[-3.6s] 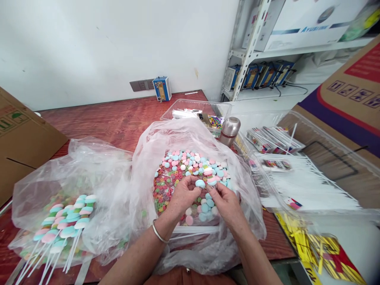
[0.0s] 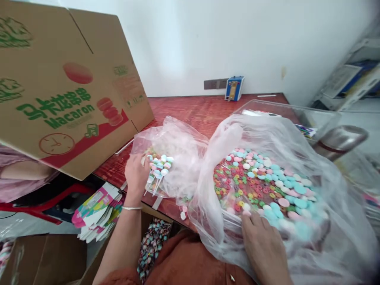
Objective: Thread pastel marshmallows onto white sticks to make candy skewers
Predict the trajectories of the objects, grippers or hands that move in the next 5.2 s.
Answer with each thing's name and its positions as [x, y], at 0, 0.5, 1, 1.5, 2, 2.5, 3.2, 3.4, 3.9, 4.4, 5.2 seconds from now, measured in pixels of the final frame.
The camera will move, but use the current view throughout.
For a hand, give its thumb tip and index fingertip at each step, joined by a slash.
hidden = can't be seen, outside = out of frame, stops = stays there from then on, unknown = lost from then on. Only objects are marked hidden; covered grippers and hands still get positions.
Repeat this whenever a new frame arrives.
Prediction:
white skewer stick: hidden [243, 220] [283, 247] [285, 245] [301, 241] [266, 235] [267, 229] [248, 219] [287, 222] [303, 236] [238, 206]
left hand: [149, 158]/[148, 155] [227, 201]/[233, 199] [239, 226]/[240, 231] [223, 207]/[225, 211] [265, 216]/[272, 216] [225, 214]/[229, 214] [233, 211]/[234, 218] [232, 208]/[238, 212] [223, 205]/[226, 203] [230, 225]/[235, 218] [221, 219]/[227, 220]
right hand: [251, 224]/[245, 222] [264, 219]/[255, 211] [284, 234]/[275, 236] [284, 237]/[277, 240] [302, 236]/[294, 240] [268, 238]/[264, 238] [261, 225]/[260, 231] [253, 229]/[248, 217] [276, 219]/[277, 227] [279, 229]/[279, 217] [250, 211]/[249, 209]

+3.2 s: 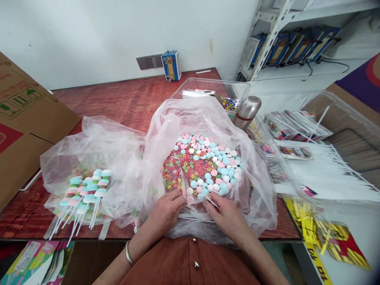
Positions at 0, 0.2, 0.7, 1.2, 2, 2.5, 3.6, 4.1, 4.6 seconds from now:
white skewer stick: [212, 203] [198, 201] [223, 192] [233, 199] [191, 191] [206, 180] [201, 166] [222, 204] [186, 203]
left hand: [183, 202]/[186, 207] [181, 200]/[187, 202] [176, 199]/[178, 196] [184, 215]/[187, 206] [173, 215]/[177, 215] [187, 205]/[201, 193] [181, 215]/[190, 202] [172, 223]/[167, 226] [172, 214]/[174, 222]
right hand: [206, 203]/[207, 209] [202, 209]/[198, 200] [215, 194]/[217, 200] [218, 202]/[219, 189] [200, 192]/[199, 190] [206, 187]/[204, 189] [203, 170]/[203, 161] [218, 207]/[217, 209] [189, 207]/[184, 209]

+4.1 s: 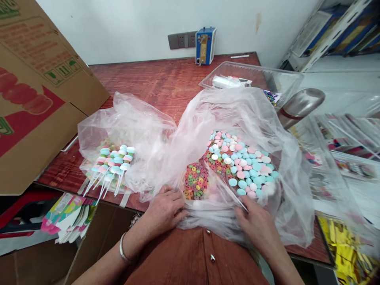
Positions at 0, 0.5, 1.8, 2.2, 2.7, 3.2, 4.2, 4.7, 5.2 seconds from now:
white skewer stick: [240, 203] [203, 194] [210, 196] [210, 195] [222, 184] hidden hidden [234, 208] [233, 155]
large plastic bag of marshmallows and gummy rings: [233, 166] [234, 167] [233, 165] [232, 165] [233, 164] [234, 165] [231, 169] [227, 172] [227, 172]
pink marshmallow: hidden hidden hidden hidden hidden hidden hidden [195, 177] [212, 156]
left hand: [187, 209]/[182, 211] [188, 201]/[189, 209] [199, 204]/[200, 209] [200, 205]/[209, 202] [205, 205]/[208, 203] [203, 195]/[202, 203] [215, 208]/[215, 209] [203, 180]/[195, 179] [219, 159]/[215, 155]
right hand: [236, 206]/[234, 208] [206, 198]/[200, 199] [219, 199]/[213, 203] [214, 203]/[208, 195] [222, 197]/[225, 187] [244, 198]/[247, 203] [247, 197]/[249, 202] [228, 209]/[229, 213] [228, 157]/[226, 157]

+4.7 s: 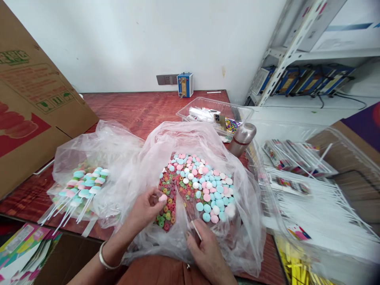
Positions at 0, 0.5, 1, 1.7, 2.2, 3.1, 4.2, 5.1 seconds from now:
white skewer stick: [197, 230] [199, 176] [205, 185] [204, 191] [193, 197] [189, 200] [190, 206] [176, 208]
pink marshmallow: [163, 199] [177, 177] [183, 188] [185, 188] [180, 178] [184, 184] [191, 207] [176, 208]
left hand: [169, 201]/[163, 201] [181, 180]/[181, 177] [184, 187]/[185, 186] [187, 189]/[189, 185] [182, 180]/[183, 174] [185, 187]/[185, 181] [161, 190]/[165, 189] [168, 194]/[168, 194]
right hand: [190, 232]/[191, 236] [194, 178]/[194, 178] [190, 181]/[187, 181] [188, 187]/[189, 185] [192, 207]/[187, 205] [188, 208]/[186, 220] [191, 211]/[191, 223] [179, 215]/[178, 228]

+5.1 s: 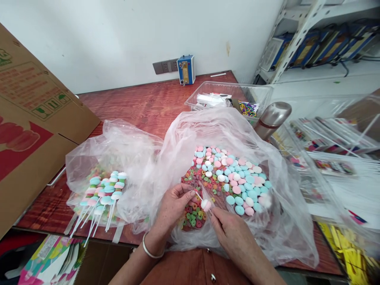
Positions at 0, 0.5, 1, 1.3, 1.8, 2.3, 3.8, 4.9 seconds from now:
white skewer stick: [205, 204] [209, 202] [211, 202] [214, 203] [221, 199] [221, 172] [223, 181] [223, 177]
pink marshmallow: [206, 205] [209, 203] [211, 202] [214, 202] [220, 198] [220, 169] [220, 168] [221, 172]
left hand: [196, 191]/[195, 191] [188, 195]/[193, 196] [201, 187]/[200, 184] [210, 193]/[206, 189] [216, 189]/[211, 176] [203, 169]/[210, 165] [214, 185]/[211, 176] [213, 183]/[211, 178]
right hand: [212, 212]/[213, 226] [215, 212]/[216, 224] [216, 211]/[218, 223] [217, 210]/[214, 219] [227, 207]/[220, 210] [220, 175]/[221, 182] [216, 173]/[220, 180] [218, 177]/[220, 187]

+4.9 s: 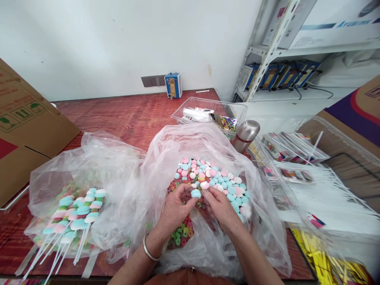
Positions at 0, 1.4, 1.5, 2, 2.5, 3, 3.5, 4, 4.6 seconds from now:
white skewer stick: [207, 190] [204, 210] [204, 211] [203, 207] [213, 217] [196, 215] [190, 224] [185, 222] [187, 221]
pink marshmallow: [205, 185] [203, 208] [204, 209] [202, 206] [213, 216] [197, 216] [191, 225] [185, 222] [187, 221]
blue marshmallow: [196, 193] [196, 193] [197, 195] [196, 196] [207, 207] [190, 210] [184, 219] [178, 216] [180, 216]
left hand: [197, 197]/[195, 191] [198, 200]/[197, 191] [198, 201]/[198, 192] [190, 189]/[194, 189] [206, 197]/[211, 204] [171, 200]/[176, 198] [170, 203]/[171, 206] [170, 202]/[172, 200] [173, 203]/[173, 206]
right hand: [202, 190]/[204, 200] [203, 213]/[200, 220] [203, 214]/[200, 222] [205, 212]/[205, 222] [219, 234]/[213, 230] [202, 221]/[206, 235] [197, 227]/[199, 240] [190, 224]/[191, 236] [192, 222]/[194, 235]

